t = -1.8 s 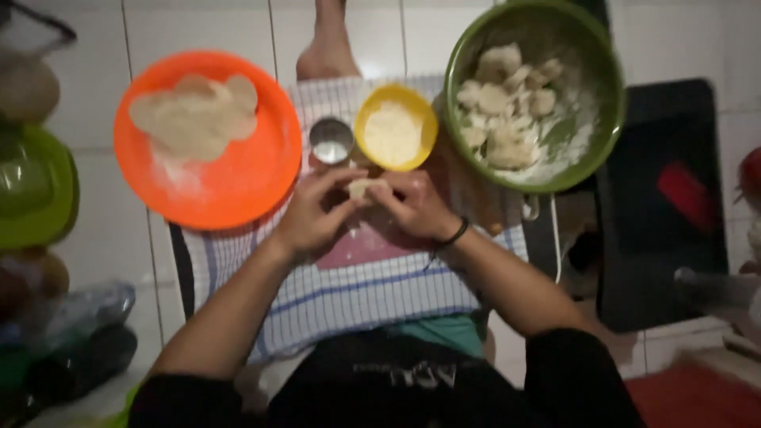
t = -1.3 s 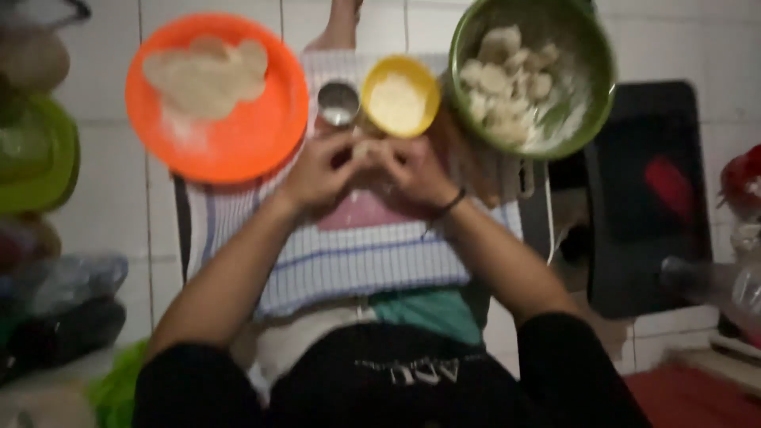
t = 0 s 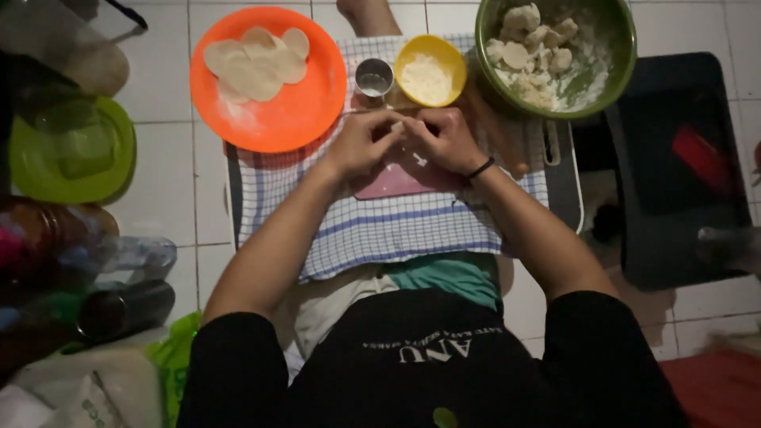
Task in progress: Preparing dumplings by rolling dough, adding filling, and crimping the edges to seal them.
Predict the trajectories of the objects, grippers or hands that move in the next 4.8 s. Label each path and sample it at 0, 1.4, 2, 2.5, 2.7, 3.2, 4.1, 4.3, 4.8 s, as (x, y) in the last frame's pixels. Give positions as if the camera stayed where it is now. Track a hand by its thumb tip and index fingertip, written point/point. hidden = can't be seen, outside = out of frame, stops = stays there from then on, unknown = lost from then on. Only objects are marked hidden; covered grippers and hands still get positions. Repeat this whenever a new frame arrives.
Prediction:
left hand: (404, 138)/(412, 126) (403, 133)/(408, 120) (402, 124)/(402, 123) (396, 117)/(399, 119) (400, 135)/(398, 123) (396, 125)/(393, 124) (395, 124)/(394, 124) (386, 114)/(386, 114) (394, 121)/(390, 128)
right hand: (409, 122)/(420, 139) (407, 117)/(419, 140) (405, 115)/(417, 139) (395, 128)/(412, 143) (396, 142)/(411, 149) (392, 142)/(403, 151) (391, 147)/(408, 153) (385, 149)/(400, 155) (390, 144)/(405, 153)

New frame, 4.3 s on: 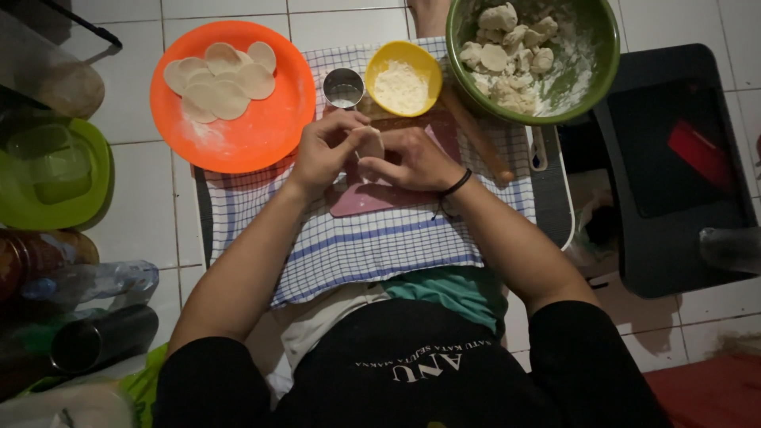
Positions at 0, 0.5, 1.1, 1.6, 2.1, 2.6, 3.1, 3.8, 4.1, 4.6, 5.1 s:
small flattened dough piece: (370, 144) (378, 146) (383, 135) (378, 135) (380, 140) (383, 136) (384, 137) (388, 142) (388, 144) (382, 138) (373, 144)
left hand: (366, 129)/(367, 128) (375, 135)/(371, 142) (375, 136)/(374, 143) (375, 133)/(375, 139) (376, 135)/(375, 132) (376, 130)/(376, 133) (372, 130)/(372, 132) (380, 140)/(383, 129) (380, 140)/(380, 140) (372, 131)/(374, 133) (370, 134)/(372, 139)
right hand: (365, 165)/(382, 171) (371, 160)/(388, 168) (377, 138)/(393, 155) (377, 136)/(392, 164) (371, 153)/(385, 167) (370, 155)/(380, 159) (372, 151)/(385, 164) (382, 148)/(395, 161) (375, 154)/(395, 165) (372, 142)/(395, 161) (372, 144)/(390, 166)

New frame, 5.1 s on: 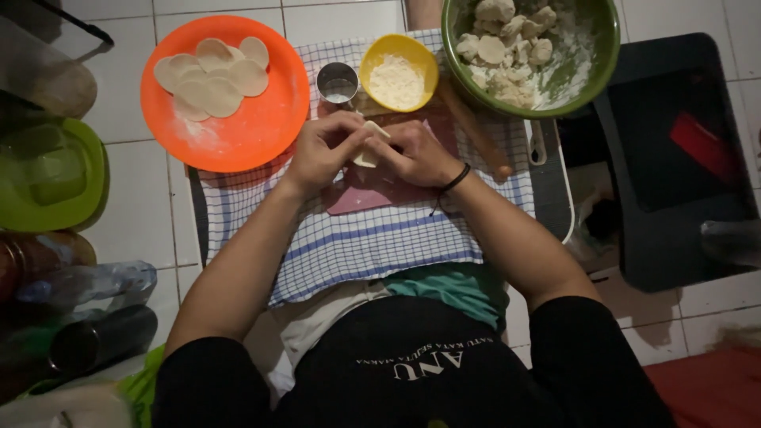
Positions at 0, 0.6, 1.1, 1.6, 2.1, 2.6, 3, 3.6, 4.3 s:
small flattened dough piece: (371, 143) (366, 158) (364, 159) (365, 153) (362, 143) (360, 141) (362, 138) (370, 156) (376, 145)
left hand: (368, 133)/(370, 138) (373, 136)/(371, 142) (373, 133)/(372, 134) (366, 130)/(370, 131) (359, 120)/(364, 120) (352, 119)/(348, 133) (358, 123)/(361, 124) (369, 131)/(372, 135) (372, 132)/(368, 140)
right hand: (370, 143)/(388, 164) (370, 147)/(389, 163) (367, 148)/(387, 163) (374, 138)/(389, 159) (369, 143)/(383, 155) (363, 161)/(378, 163) (369, 145)/(382, 161) stops

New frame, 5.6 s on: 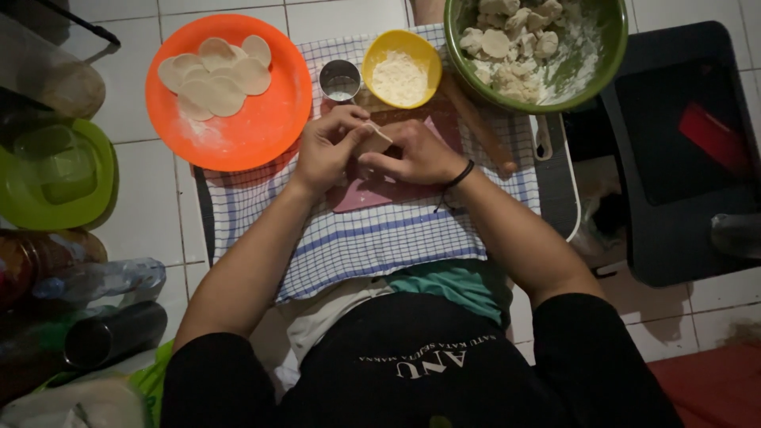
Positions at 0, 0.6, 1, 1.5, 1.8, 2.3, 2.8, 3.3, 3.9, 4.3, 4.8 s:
small flattened dough piece: (373, 141) (368, 146) (368, 149) (389, 130) (425, 138) (441, 188) (444, 190) (402, 201) (387, 193) stops
left hand: (371, 129)/(371, 129) (370, 126)/(371, 129) (369, 125)/(370, 133) (384, 137)/(380, 135) (393, 142)/(396, 120) (410, 170)/(406, 148) (412, 179)/(412, 153) (398, 208)/(398, 187) (383, 193)/(381, 193) stops
right hand: (364, 162)/(377, 167) (375, 135)/(388, 161) (366, 150)/(381, 167) (385, 127)/(387, 113) (435, 131)/(435, 127) (454, 185)/(454, 181) (454, 190)/(458, 180) (416, 191)/(412, 182) (416, 105)/(407, 103) (402, 113)/(392, 103) (405, 116)/(406, 111)

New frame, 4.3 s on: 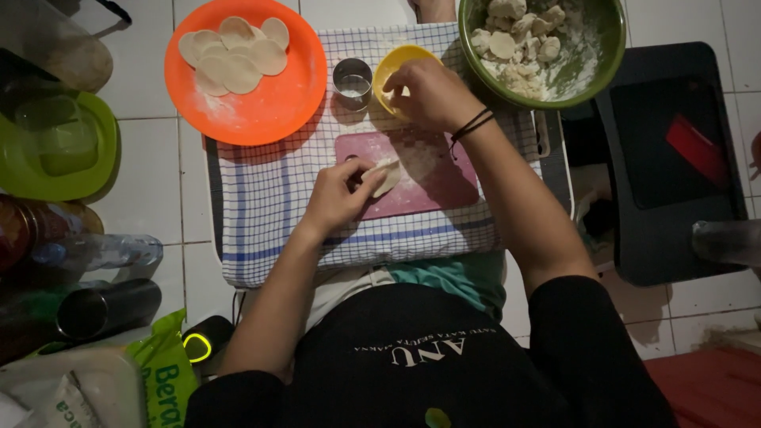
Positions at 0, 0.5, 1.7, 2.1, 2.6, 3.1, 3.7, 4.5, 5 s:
small flattened dough piece: (383, 178) (384, 179) (392, 207) (393, 214) (396, 218) (393, 209) (409, 173) (402, 170) (402, 170)
left hand: (381, 178)/(378, 177) (381, 181)/(380, 177) (382, 204)/(387, 199) (384, 212)/(385, 206) (385, 212)/(388, 209) (385, 208)/(385, 202) (406, 191)/(402, 165) (403, 194)/(403, 178) (403, 206)/(411, 183)
right hand: (400, 102)/(390, 91) (403, 105)/(404, 100) (414, 172)/(417, 167) (405, 180)/(397, 170) (412, 221)/(391, 185) (416, 219)/(395, 196) (436, 187)/(438, 184) (414, 117)/(413, 112) (416, 103)/(418, 106)

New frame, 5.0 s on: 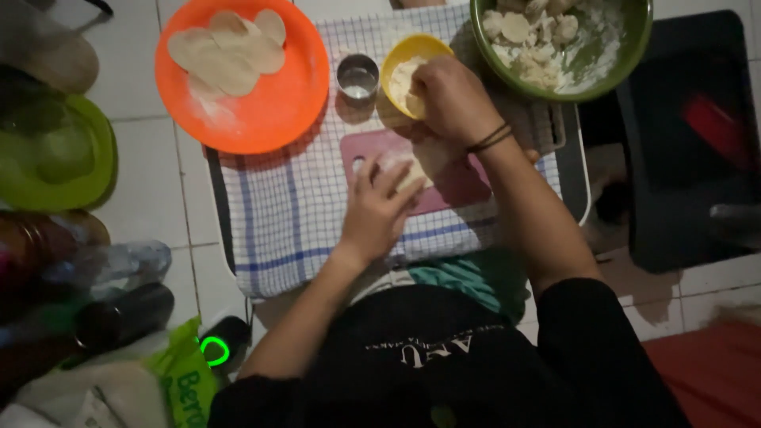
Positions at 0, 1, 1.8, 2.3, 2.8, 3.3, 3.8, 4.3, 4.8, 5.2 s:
left hand: (414, 202)/(421, 179) (416, 203)/(410, 174) (409, 196)/(408, 177) (402, 187)/(403, 169) (398, 178)/(388, 160) (403, 181)/(395, 159) (399, 182)/(397, 160) (393, 180)/(397, 158) (394, 180)/(400, 158) (403, 187)/(400, 160)
right hand: (422, 92)/(424, 95) (427, 88)/(429, 85) (426, 91)/(429, 85) (429, 112)/(431, 109) (417, 163)/(422, 161) (413, 184)/(404, 168) (415, 199)/(420, 158) (404, 209)/(407, 167) (446, 165)/(451, 165) (498, 139)/(510, 125)

